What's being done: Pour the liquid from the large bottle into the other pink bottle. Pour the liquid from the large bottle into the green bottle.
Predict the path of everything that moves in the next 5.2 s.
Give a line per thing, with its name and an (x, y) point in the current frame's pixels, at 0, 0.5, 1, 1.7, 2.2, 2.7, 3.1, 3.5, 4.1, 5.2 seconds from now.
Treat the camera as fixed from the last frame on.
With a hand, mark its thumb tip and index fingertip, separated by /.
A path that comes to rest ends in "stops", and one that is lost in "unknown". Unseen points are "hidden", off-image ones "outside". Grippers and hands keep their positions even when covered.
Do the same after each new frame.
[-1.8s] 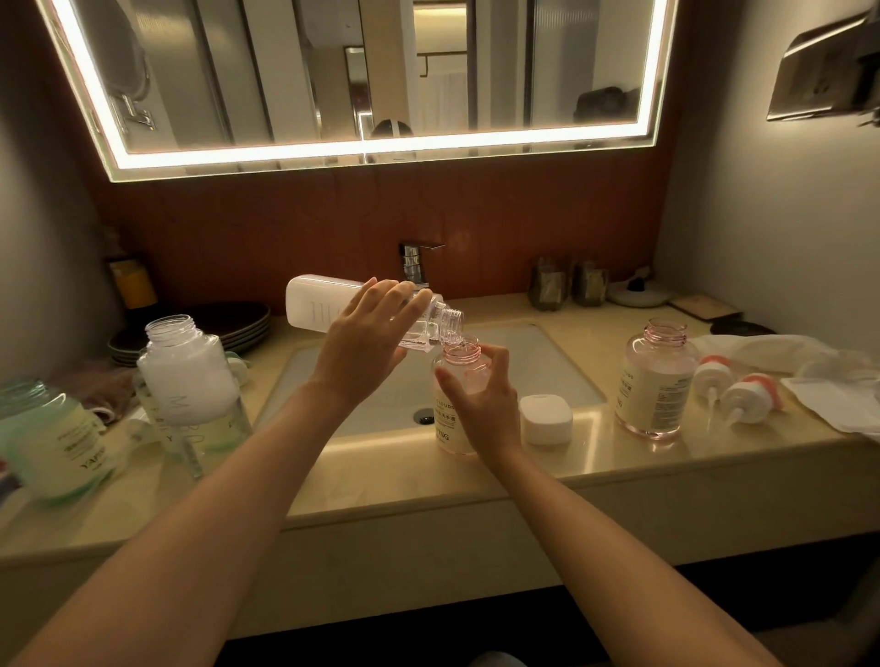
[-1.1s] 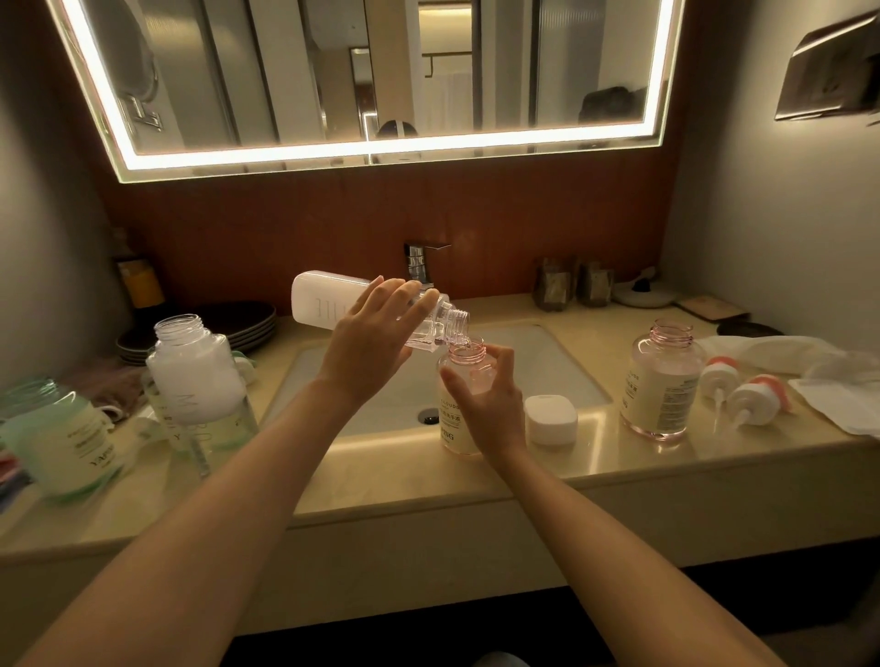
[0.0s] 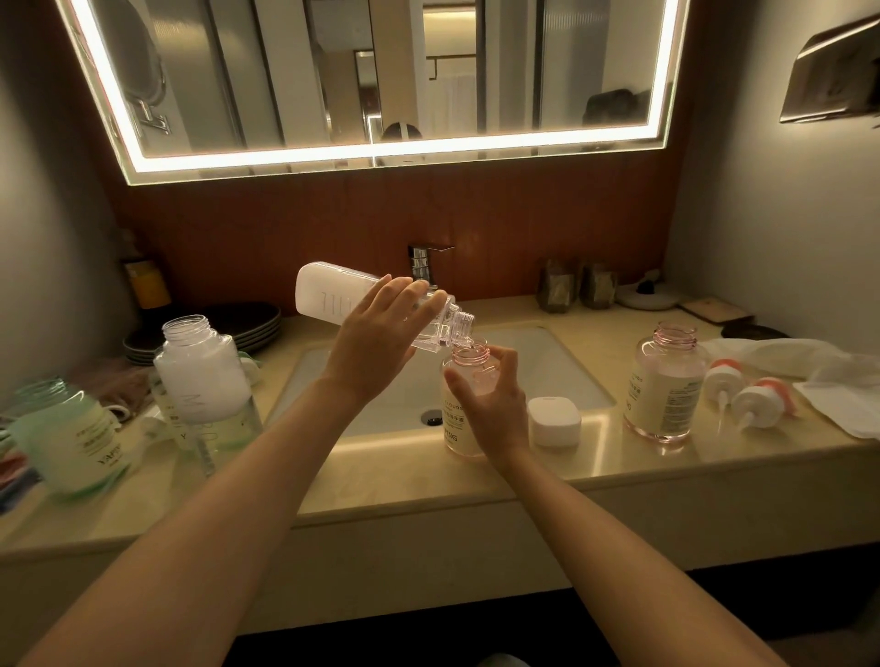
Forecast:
large clear pinkish bottle: (382, 307) (384, 300) (388, 295) (395, 275) (384, 303) (397, 362) (393, 383) (391, 385) (382, 377) (382, 377)
small green bottle: (165, 403) (165, 403) (165, 403) (165, 403) (165, 403) (165, 403) (165, 403) (165, 403) (165, 403) (189, 399)
left hand: (402, 343)/(433, 293) (400, 336)/(435, 291) (402, 331)/(439, 290) (406, 325)/(451, 288) (409, 337)/(434, 290) (424, 332)/(376, 304) (418, 345)/(361, 318) (414, 354)/(357, 318) (346, 351)/(305, 328) (213, 378)/(160, 344)
right hand: (444, 372)/(484, 350) (444, 371)/(484, 348) (445, 371)/(483, 350) (444, 371)/(482, 348) (443, 371)/(481, 347) (456, 329)/(479, 299) (449, 290)/(464, 270) (419, 305)/(429, 284) (386, 311)/(392, 289) (175, 405)/(222, 354)

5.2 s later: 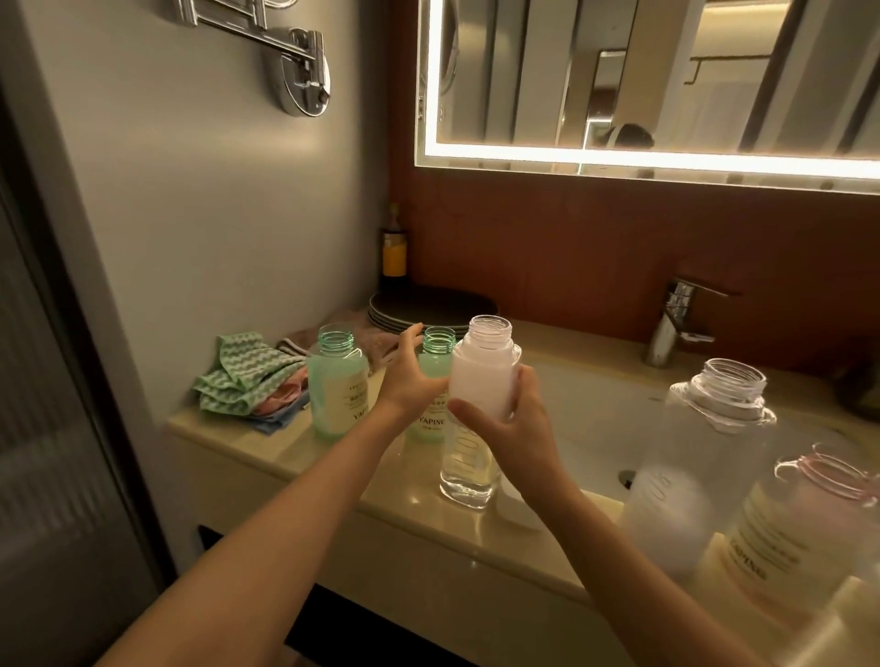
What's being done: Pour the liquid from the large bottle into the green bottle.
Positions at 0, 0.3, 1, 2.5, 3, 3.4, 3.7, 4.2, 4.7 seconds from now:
large clear bottle: (478, 411) (480, 412) (471, 382) (486, 347) (486, 342) stops
small green bottle: (433, 386) (420, 398) (391, 422) stops
left hand: (462, 375)/(423, 325) (448, 386)/(406, 344) (420, 409)/(366, 363) (424, 401)/(366, 363) stops
right hand: (448, 402)/(494, 361) (450, 403)/(495, 362) (436, 373)/(478, 333) (451, 371)/(449, 309) (454, 367)/(447, 307) stops

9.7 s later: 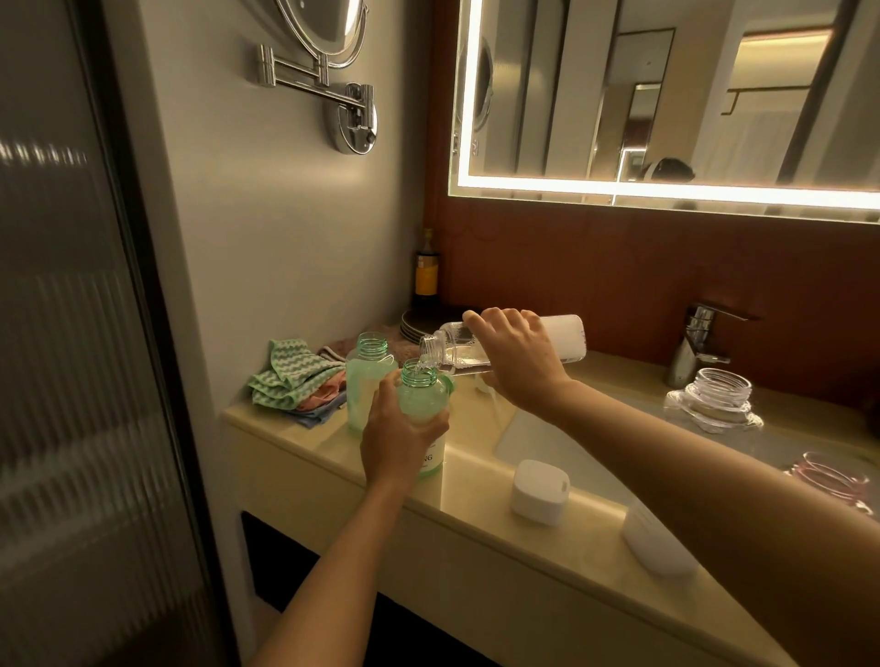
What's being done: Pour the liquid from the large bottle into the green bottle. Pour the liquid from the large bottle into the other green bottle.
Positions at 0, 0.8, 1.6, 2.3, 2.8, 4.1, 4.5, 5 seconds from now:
large clear bottle: (506, 342) (511, 369) (508, 385) (515, 374) (532, 376) (544, 370) stops
small green bottle: (421, 419) (441, 399) (450, 393) stops
small green bottle: (369, 384) (369, 384) (371, 384) (406, 395) (446, 428) stops
left hand: (448, 408)/(398, 369) (467, 392)/(421, 353) (395, 369)/(343, 349) (423, 381)/(388, 357) (469, 420)/(423, 387) stops
right hand: (486, 363)/(468, 315) (478, 374)/(507, 333) (477, 381)/(509, 346) (479, 371)/(516, 331) (494, 391)/(514, 333) (507, 387)/(501, 326) stops

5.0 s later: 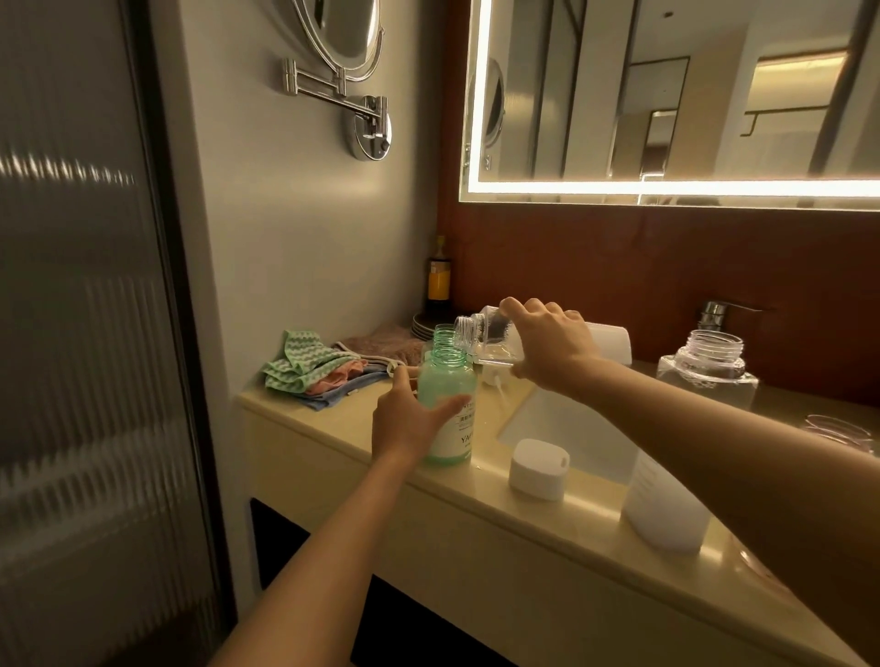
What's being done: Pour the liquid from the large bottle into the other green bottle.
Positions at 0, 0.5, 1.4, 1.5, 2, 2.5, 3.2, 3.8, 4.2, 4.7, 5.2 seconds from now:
right hand: (508, 361)/(500, 304) (510, 350)/(497, 298) stops

